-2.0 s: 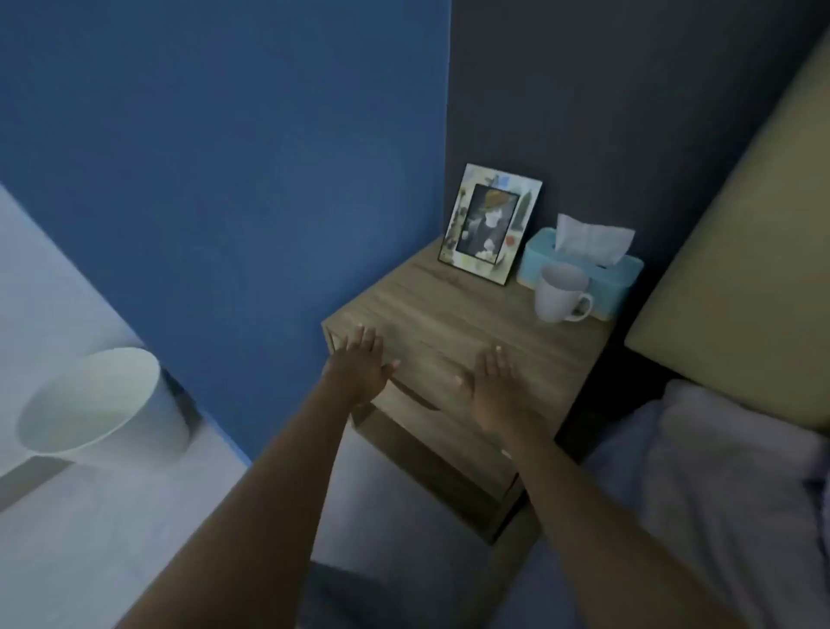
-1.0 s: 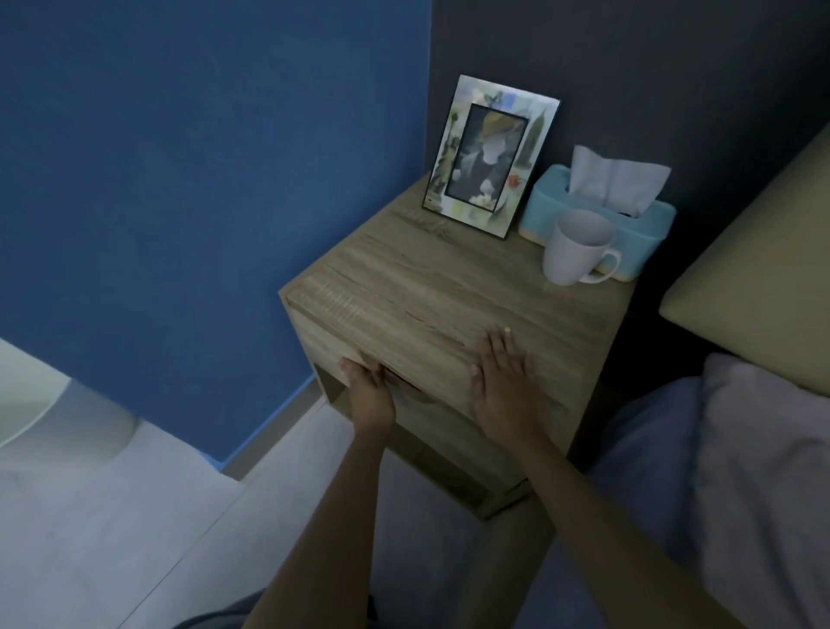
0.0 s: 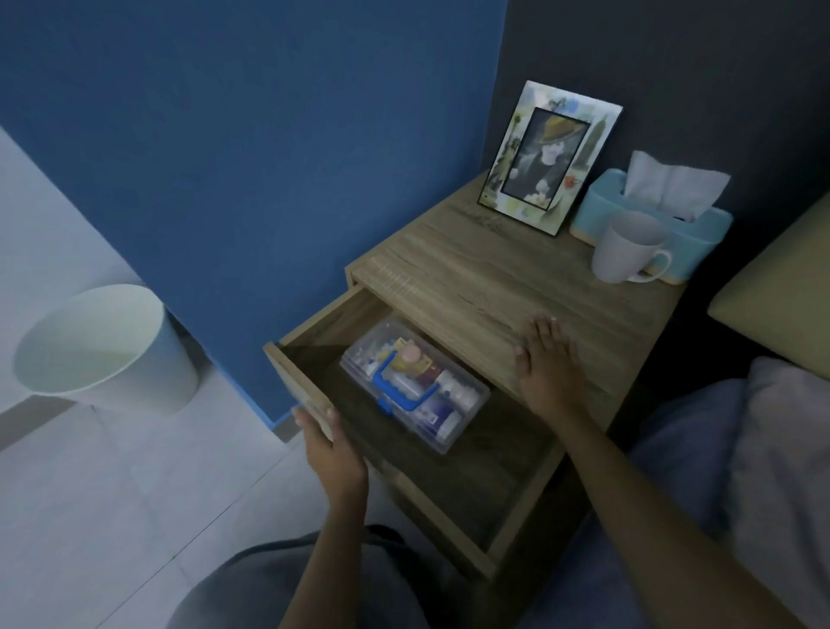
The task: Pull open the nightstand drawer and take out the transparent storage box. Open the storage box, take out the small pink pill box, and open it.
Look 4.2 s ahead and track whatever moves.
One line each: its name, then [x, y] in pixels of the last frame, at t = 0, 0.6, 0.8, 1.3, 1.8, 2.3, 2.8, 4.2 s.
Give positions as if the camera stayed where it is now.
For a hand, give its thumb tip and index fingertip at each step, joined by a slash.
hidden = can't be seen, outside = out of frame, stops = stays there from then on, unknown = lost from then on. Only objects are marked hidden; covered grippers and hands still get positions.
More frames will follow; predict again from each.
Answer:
wooden nightstand drawer: [409, 434] [389, 400] stops
transparent storage box with blue handle: [414, 384] [420, 383] [420, 383] [388, 368] [460, 259] [483, 246] [478, 245] [483, 238]
round pink pill box lid: [410, 353] [410, 351] [409, 352] [377, 329] [436, 222] [459, 219] [462, 212] [462, 212]
left hand: [328, 407]/[299, 403] [376, 340]/[366, 327] [376, 328]/[371, 352] [323, 275]/[318, 324] [391, 189]/[380, 235] [421, 200]/[420, 242] [465, 228]/[464, 253] [415, 231]/[427, 219]
right hand: [524, 344]/[535, 318] [464, 397]/[483, 392] [459, 399]/[469, 395] [445, 386]/[442, 385] [533, 222]/[513, 246] [547, 216]/[532, 224] [544, 207]/[539, 210] [574, 230]/[534, 242]

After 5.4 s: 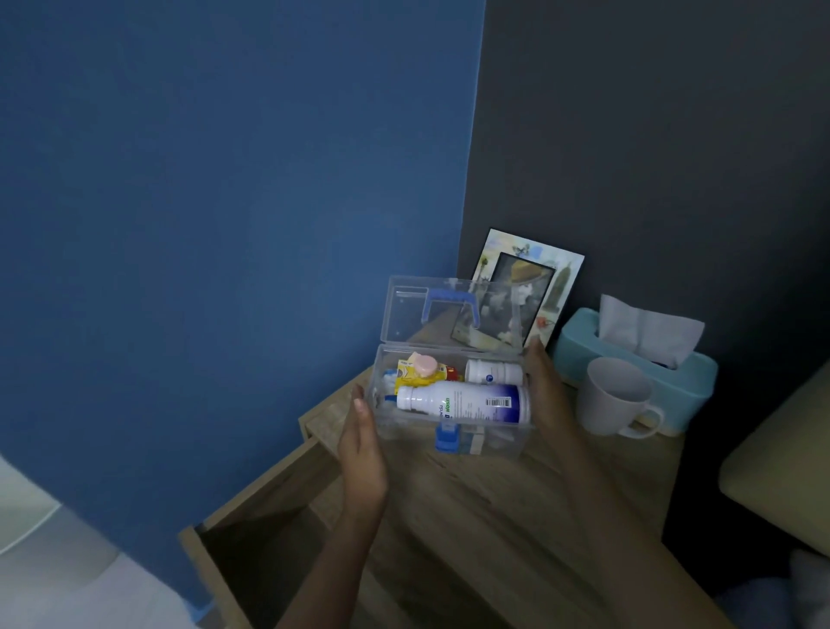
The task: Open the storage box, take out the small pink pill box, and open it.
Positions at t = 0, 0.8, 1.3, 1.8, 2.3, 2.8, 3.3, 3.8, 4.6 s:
round pink pill box lid: [423, 364] [446, 394] [463, 416] [500, 518] [506, 533] [506, 531] [507, 533] [509, 546] [504, 542]
small clear pill box base with white pills: hidden hidden hidden [509, 523] [514, 536] [515, 536] [516, 538] [517, 552] [517, 550]
left hand: [362, 402]/[359, 383] [438, 357]/[408, 357] [467, 408]/[469, 420] [491, 501]/[504, 517] [493, 498]/[511, 532] [500, 516]/[506, 527] [501, 522]/[504, 496] [508, 516]/[510, 547] [508, 530]/[515, 528]
right hand: [526, 335]/[518, 336] [533, 386]/[519, 369] [509, 417]/[491, 398] [511, 517]/[497, 485] [510, 532]/[495, 503] [510, 530]/[490, 506] [517, 535]/[493, 511] [515, 540]/[498, 510] [521, 537]/[501, 509]

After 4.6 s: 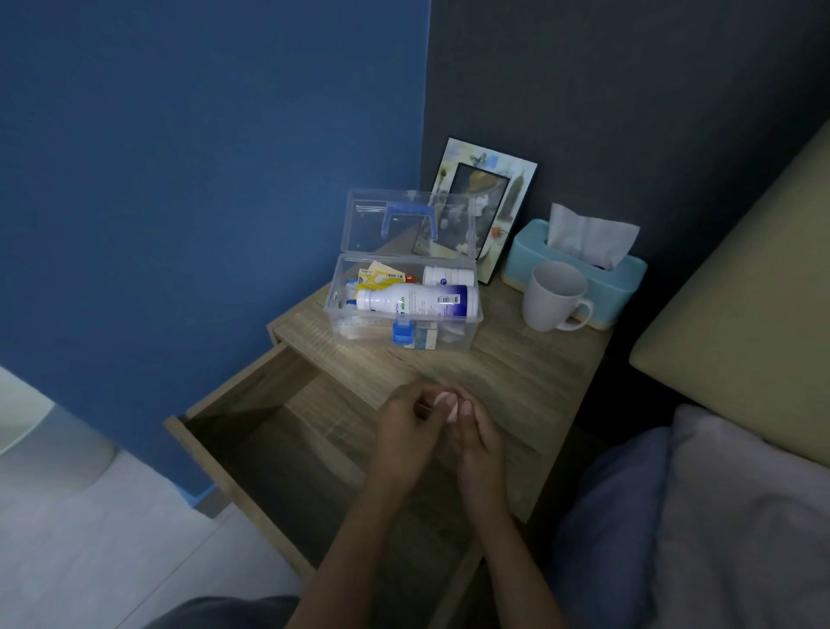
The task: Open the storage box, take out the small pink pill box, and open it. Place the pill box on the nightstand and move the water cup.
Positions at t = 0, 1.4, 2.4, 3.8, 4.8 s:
round pink pill box lid: [446, 406] [456, 426] [456, 415] stops
small clear pill box base with white pills: [455, 409] [481, 424] stops
white mug: [555, 297] [555, 297] [555, 297] [555, 298] [531, 364]
left hand: [450, 396]/[456, 395] [456, 434]/[457, 407] [453, 429]/[450, 391] [438, 418]/[428, 402] [436, 423]/[432, 390]
right hand: [461, 403]/[446, 384] [488, 415]/[475, 408] [498, 421]/[496, 398] [587, 302]/[566, 316] [572, 373]/[550, 380]

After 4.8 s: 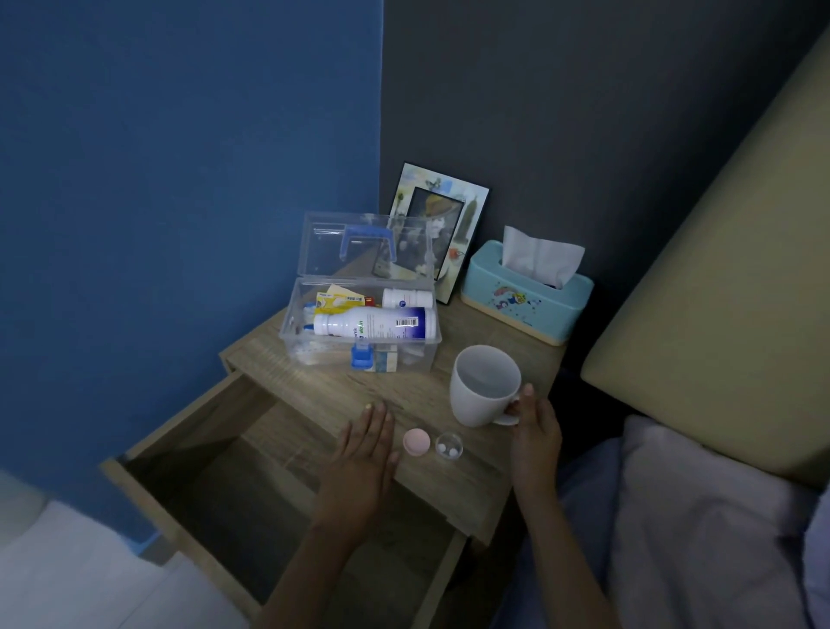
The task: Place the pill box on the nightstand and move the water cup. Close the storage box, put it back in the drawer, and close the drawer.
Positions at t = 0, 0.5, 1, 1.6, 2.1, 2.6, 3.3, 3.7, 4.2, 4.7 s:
transparent storage box with blue handle: [362, 324] [362, 324] [368, 326] [362, 319] [363, 319] [363, 319] [362, 318] [363, 318] [362, 320] [344, 334]
left hand: [397, 448]/[393, 413] [322, 363]/[284, 332] [307, 335]/[278, 319] [283, 326]/[260, 308] [291, 324]/[277, 303] [342, 354]/[370, 373] [354, 330]/[369, 356] [352, 338]/[377, 364] [289, 266]/[270, 281] [272, 278]/[286, 299]
right hand: [527, 390]/[507, 398] [489, 262]/[465, 265] [426, 226]/[427, 252] [437, 270]/[417, 281] [431, 304]/[427, 289] [430, 305]/[423, 291] [433, 305]/[432, 287] [432, 306]/[435, 287] [430, 284]/[426, 296] [422, 307]/[401, 332]

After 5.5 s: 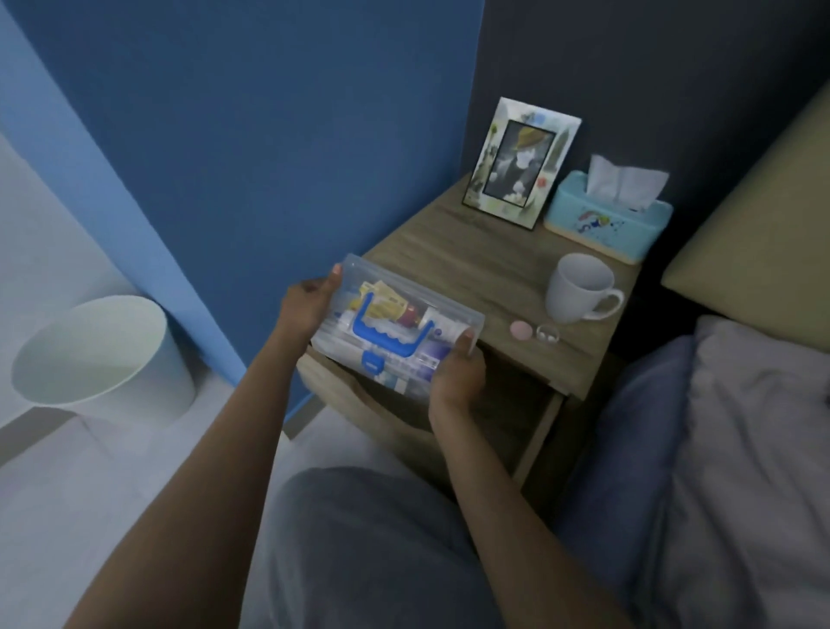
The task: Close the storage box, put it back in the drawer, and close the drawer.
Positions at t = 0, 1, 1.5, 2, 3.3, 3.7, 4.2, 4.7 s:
wooden nightstand drawer: [428, 409] [428, 409] [428, 409] [428, 409] [437, 368] [453, 347] stops
transparent storage box with blue handle: [397, 328] [407, 358] [413, 358] [413, 358] [425, 336] hidden hidden hidden
left hand: [342, 267]/[347, 280] [368, 311]/[370, 332] [374, 316]/[374, 332] [374, 314]/[374, 332] [369, 313]/[367, 320] [393, 288]/[390, 298] [399, 280]/[402, 293] [399, 265]/[399, 280]
right hand: [468, 329]/[449, 337] [457, 370]/[445, 378] [462, 371]/[450, 378] [462, 372]/[453, 376] [464, 308]/[467, 303] stops

